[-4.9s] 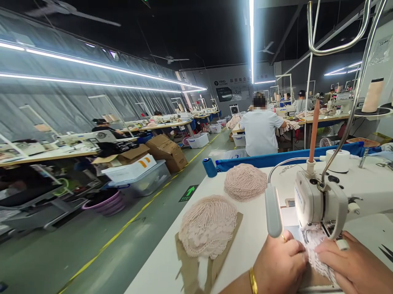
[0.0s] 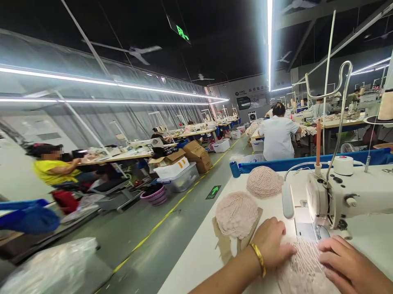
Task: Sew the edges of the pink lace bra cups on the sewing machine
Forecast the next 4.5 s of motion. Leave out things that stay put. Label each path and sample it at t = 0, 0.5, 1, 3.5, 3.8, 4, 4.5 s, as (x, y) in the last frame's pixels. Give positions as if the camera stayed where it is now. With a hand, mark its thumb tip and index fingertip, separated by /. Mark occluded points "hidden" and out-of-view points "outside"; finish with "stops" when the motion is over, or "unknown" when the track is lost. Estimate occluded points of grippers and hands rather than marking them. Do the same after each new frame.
pink lace bra cup: (305, 268) (322, 267) (321, 266) (332, 280) (329, 277) (327, 269) (329, 264)
left hand: (295, 251)/(286, 238) (316, 261)/(309, 256) (311, 264)/(314, 264) outside/(328, 290) (332, 287)/(320, 286) (322, 258)/(316, 250) (325, 255)/(319, 256)
right hand: (325, 267)/(322, 267) (324, 257)/(322, 257) (326, 258)/(327, 265) unknown

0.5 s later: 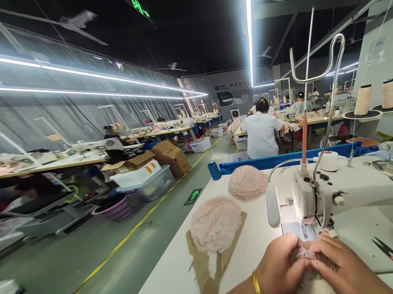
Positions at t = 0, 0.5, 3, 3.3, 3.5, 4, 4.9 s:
pink lace bra cup: (312, 271) (310, 271) (323, 286) (319, 280) (316, 271) (318, 266) (317, 259)
left hand: (305, 266)/(298, 261) (300, 270)/(303, 269) outside (322, 291)/(310, 292) (311, 259)/(305, 252) (314, 256)/(307, 259) (309, 253)/(306, 250)
right hand: (313, 259)/(311, 260) (316, 262)/(317, 270) unknown

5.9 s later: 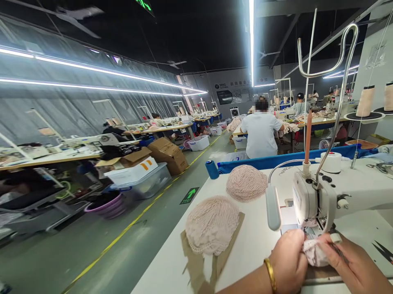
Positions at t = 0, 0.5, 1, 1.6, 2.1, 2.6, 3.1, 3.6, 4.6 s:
pink lace bra cup: (316, 251) (314, 250) (314, 242) (316, 256) (312, 252) (309, 243) (308, 240) (308, 245) (303, 235)
left hand: (299, 256)/(303, 255) (299, 253)/(308, 250) (301, 255)/(304, 264) (320, 292)/(313, 283) (307, 270)/(309, 277) (303, 256)/(307, 260) (315, 270)/(309, 255) (314, 285)/(311, 280) (306, 260)/(305, 262)
right hand: (324, 249)/(316, 251) (316, 270)/(310, 245) (318, 241)/(309, 233) (324, 289)/outside (330, 279)/(321, 281) (321, 259)/(316, 266) (317, 245)/(311, 254) (320, 276)/(320, 281) (327, 260)/(314, 260)

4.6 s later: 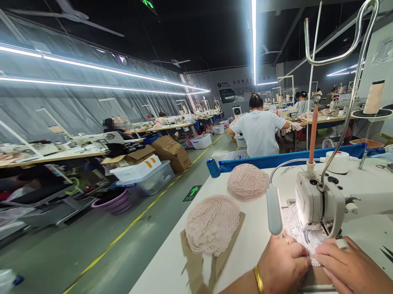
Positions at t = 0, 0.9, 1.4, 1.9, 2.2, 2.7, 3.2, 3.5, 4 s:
pink lace bra cup: (306, 237) (300, 237) (318, 268) (316, 261) (315, 259) (314, 255) (310, 246) (307, 239) (297, 226)
left hand: (309, 263)/(308, 265) (312, 271)/(293, 256) unknown
right hand: (331, 265)/(317, 264) (329, 256)/(313, 243) (338, 259)/(321, 259) (338, 269)/(326, 275) (340, 264)/(320, 262) (337, 269)/(322, 274) (339, 264)/(315, 259) (334, 274)/(317, 271) (337, 257)/(310, 243)

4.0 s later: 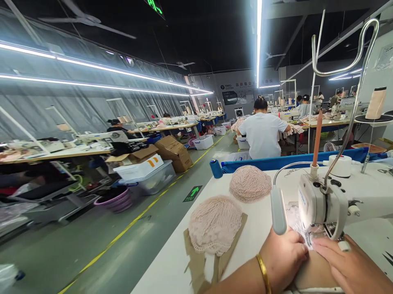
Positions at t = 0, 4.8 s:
pink lace bra cup: (299, 229) (325, 287)
left hand: (307, 255)/(305, 256) (318, 272)/(308, 272)
right hand: (339, 260)/(312, 246) (318, 254)/(318, 261)

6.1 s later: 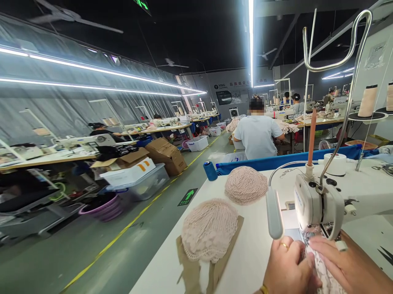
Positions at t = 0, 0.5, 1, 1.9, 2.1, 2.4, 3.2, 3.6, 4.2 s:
pink lace bra cup: (322, 271) (317, 263) (324, 257) (319, 259) (318, 256) (316, 254) (313, 253) (308, 245) (299, 247)
left hand: (327, 273)/(309, 258) (306, 267)/(311, 259) (315, 266)/(311, 258) (315, 278)/(307, 271) (310, 266)/(308, 265) (314, 274)/(310, 271) (297, 247)/(302, 245) (294, 241)/(291, 233) (306, 282)/(295, 270)

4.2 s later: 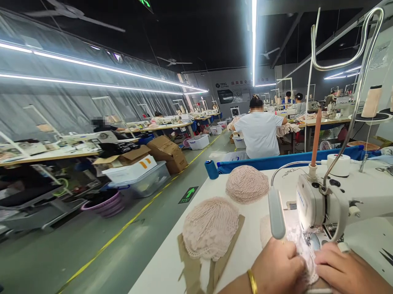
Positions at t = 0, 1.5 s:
pink lace bra cup: (300, 247) (290, 235)
left hand: (306, 282)/(295, 270) (309, 263)/(306, 264)
right hand: (327, 281)/(320, 282) (338, 262)/(313, 254)

